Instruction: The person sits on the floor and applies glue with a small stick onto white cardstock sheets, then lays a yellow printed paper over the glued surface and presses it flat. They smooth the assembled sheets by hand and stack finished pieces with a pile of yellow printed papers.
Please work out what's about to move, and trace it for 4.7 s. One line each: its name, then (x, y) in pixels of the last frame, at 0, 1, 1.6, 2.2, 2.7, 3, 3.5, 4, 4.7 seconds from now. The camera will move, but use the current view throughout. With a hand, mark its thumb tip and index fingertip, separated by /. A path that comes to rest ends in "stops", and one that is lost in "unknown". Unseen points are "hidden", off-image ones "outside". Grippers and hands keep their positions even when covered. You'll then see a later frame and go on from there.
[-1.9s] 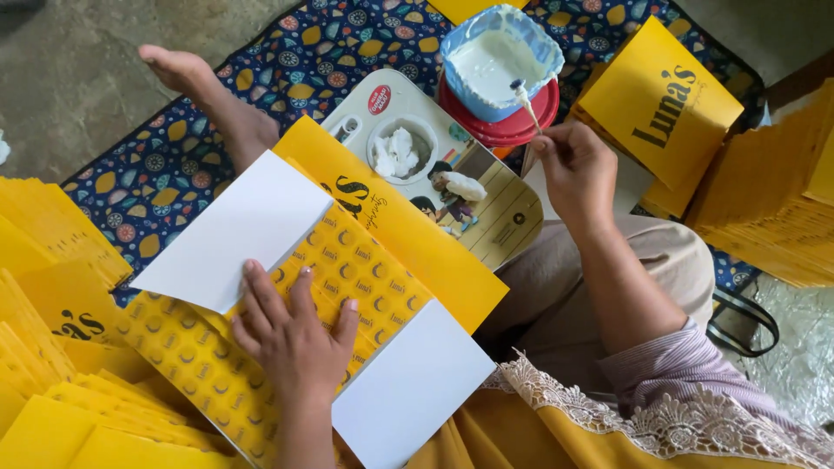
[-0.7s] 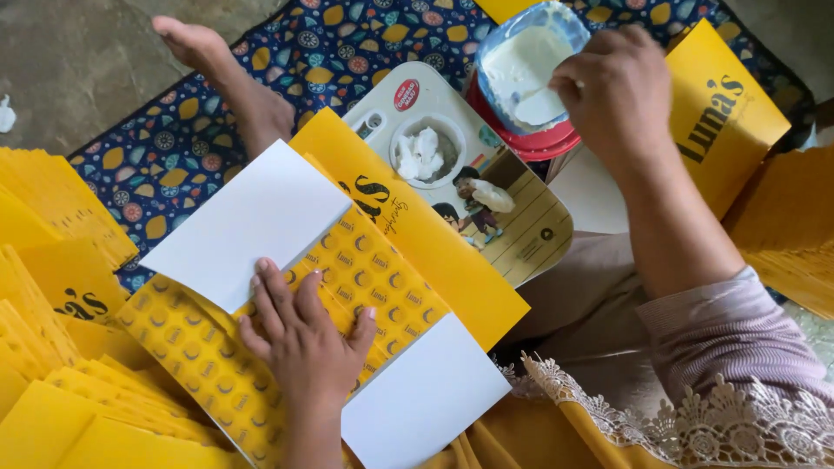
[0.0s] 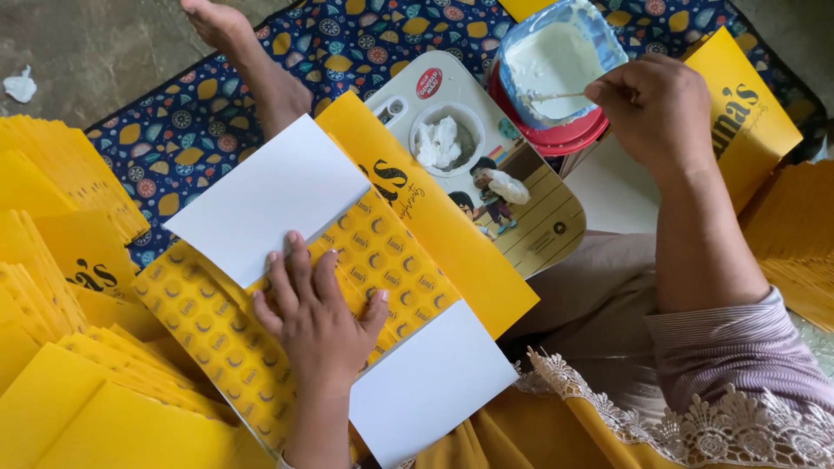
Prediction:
small glue applicator stick: (560, 96) (335, 165) (256, 164) (168, 239) (209, 299) (207, 296) (214, 295) (170, 225) (299, 114)
yellow patterned paper bag with white flaps: (358, 267) (325, 293) (325, 299) (324, 302) (340, 291) (343, 291) (340, 286) (335, 294) (326, 300)
left hand: (377, 286)/(330, 255) (352, 288)/(316, 256) (349, 295)/(311, 264) (340, 298)/(297, 267) (355, 294)/(302, 254) (356, 291)/(303, 250) (355, 290)/(307, 251) (348, 290)/(316, 259) (354, 294)/(309, 262)
right hand: (597, 89)/(606, 82) (362, 158)/(363, 163) (282, 151)/(287, 155) (180, 219)/(190, 221) (225, 282)/(238, 282) (216, 274)/(226, 276) (221, 273)/(241, 276) (180, 202)/(190, 202) (321, 89)/(333, 97)

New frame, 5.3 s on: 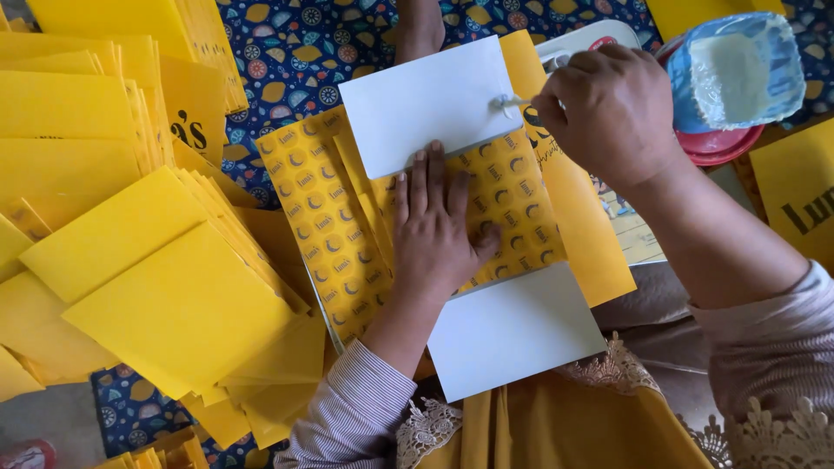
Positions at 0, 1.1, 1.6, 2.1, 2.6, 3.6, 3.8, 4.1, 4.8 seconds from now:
small glue applicator stick: (519, 102) (552, 89) (511, 34) (372, 73) (435, 57) (354, 96) (353, 99) (380, 163) (400, 149)
left hand: (493, 222)/(461, 174) (495, 213)/(461, 171) (494, 219)/(460, 169) (488, 220)/(453, 170) (484, 215)/(453, 170) (483, 216)/(451, 156) (482, 214)/(449, 158) (486, 212)/(451, 161) (492, 223)/(461, 158)
right hand: (551, 79)/(563, 89) (580, 62)/(597, 78) (546, 8)/(561, 33) (398, 55)/(405, 58) (461, 28)/(471, 42) (375, 82)/(383, 80) (375, 85)/(384, 83) (404, 137)/(423, 145) (436, 148)/(442, 149)

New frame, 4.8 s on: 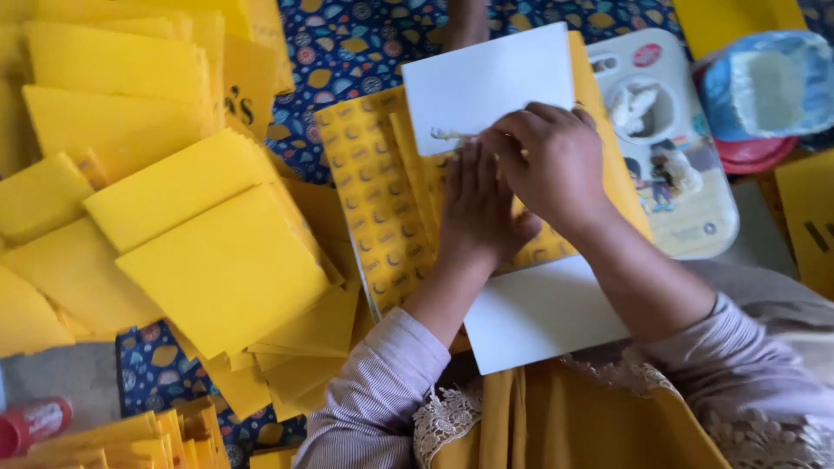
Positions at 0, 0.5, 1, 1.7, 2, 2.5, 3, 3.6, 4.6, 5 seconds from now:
small glue applicator stick: (460, 135) (659, 189) (705, 209) (739, 166) (752, 149) (774, 121) (611, 215) (620, 254) (554, 321) (559, 340)
yellow patterned paper bag with white flaps: (508, 202) (510, 198) (496, 186) (497, 168) (491, 162) (479, 171) (473, 169) (477, 175) (483, 206) (481, 212)
left hand: (535, 217)/(510, 153) (544, 205)/(511, 157) (536, 176)/(494, 139) (521, 184)/(518, 152) (522, 195)/(552, 161) (557, 219)/(538, 152) (557, 221)/(552, 152) (539, 200)/(555, 156) (536, 199)/(533, 173) (527, 197)/(532, 190)
right hand: (495, 136)/(500, 138) (687, 209)/(690, 206) (725, 220)/(733, 219) (806, 107)/(804, 108) outside (809, 131)/(810, 132) (649, 215)/(647, 217) (661, 242)/(666, 262) (584, 324)/(584, 327) (594, 338)/(599, 345)

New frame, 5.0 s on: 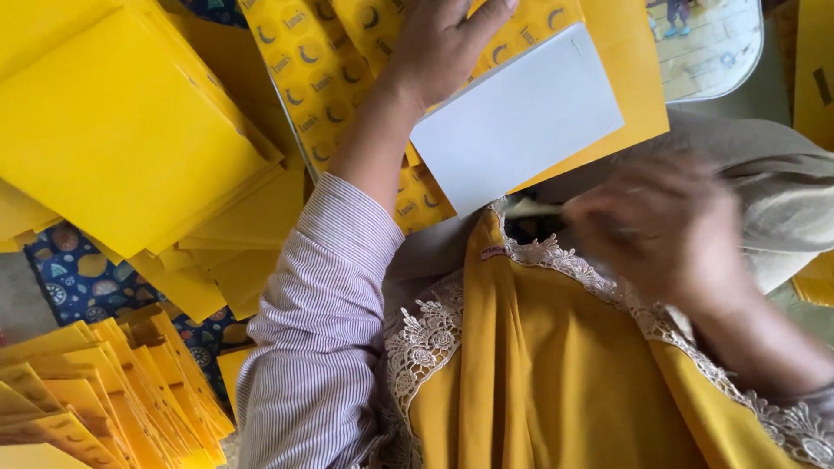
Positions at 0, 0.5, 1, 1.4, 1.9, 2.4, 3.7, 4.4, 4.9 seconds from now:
small glue applicator stick: (542, 208) (503, 196) (463, 169) (437, 137) (505, 202) (549, 190) (668, 72) (644, 115) (635, 43)
yellow patterned paper bag with white flaps: (443, 39) (449, 41) (442, 41) (445, 42) (460, 41) (459, 35) (445, 2) stops
left hand: (507, 2)/outside outside/(497, 36) outside/(492, 30) outside/(502, 17) (509, 30)/(495, 30) (502, 38)/outside (509, 60)/outside (515, 60)/outside (517, 60)/outside
right hand: (585, 202)/(590, 210) (541, 192)/(541, 205) (490, 156)/(502, 168) (471, 125)/(478, 142) (556, 187)/(563, 209) (586, 181)/(600, 202) (707, 77)/(712, 83) (702, 91)/(698, 129) (682, 36)/(682, 53)

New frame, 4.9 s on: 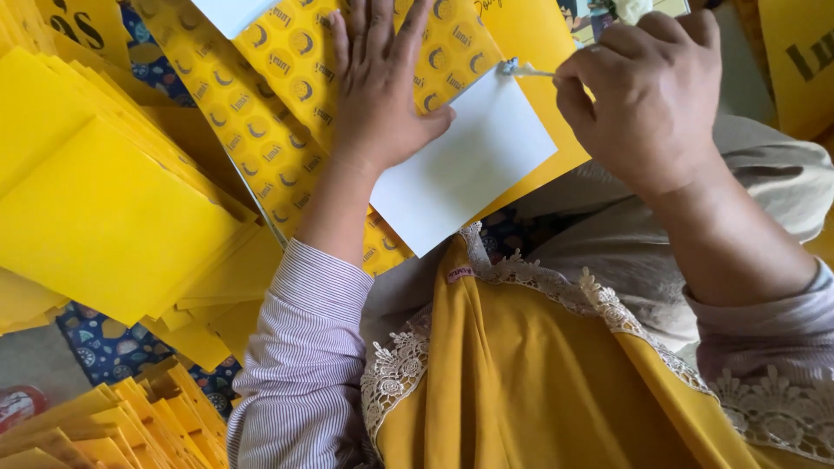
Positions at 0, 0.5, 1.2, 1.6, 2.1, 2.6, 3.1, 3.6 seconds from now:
small glue applicator stick: (536, 73) (579, 166) (541, 142) (576, 161) (528, 184) (445, 245) (473, 232) (626, 137)
yellow patterned paper bag with white flaps: (369, 61) (367, 64) (366, 70) (366, 75) (368, 86) (370, 86) (371, 76) (373, 65)
left hand: (447, 97)/outside (443, 100)/(423, 4) (442, 101)/(423, 9) (444, 99)/(419, 15) (446, 98)/(419, 25) (444, 103)/(421, 22) (444, 98)/(428, 20) (452, 106)/(440, 1)
right hand: (576, 61)/(578, 76) (622, 151)/(630, 178) (578, 147)/(577, 156) (628, 144)/(623, 172) (567, 177)/(569, 181) (479, 241)/(478, 240) (511, 236)/(511, 236) (674, 153)/(674, 152)

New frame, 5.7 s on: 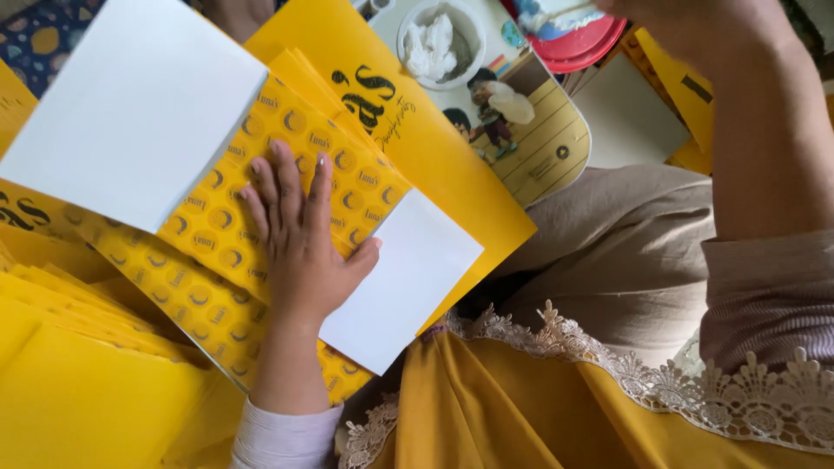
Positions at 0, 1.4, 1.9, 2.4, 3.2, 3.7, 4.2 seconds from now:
small glue applicator stick: (568, 12) (407, 333) (408, 335) (324, 335) (507, 234) (481, 226) (457, 214)
yellow patterned paper bag with white flaps: (280, 215) (296, 220) (300, 219) (290, 220) (282, 213) stops
left hand: (375, 237)/(322, 158) (360, 210)/(319, 177) (367, 209)/(321, 169) (355, 207)/(307, 167) (374, 217)/(317, 158) (379, 219)/(318, 152) (382, 222)/(322, 153)
right hand: outside (438, 327)/(440, 326) (447, 328)/(443, 326) (351, 322)/(356, 322) (546, 228)/(545, 241) (516, 222)/(518, 230) (492, 206)/(494, 211)

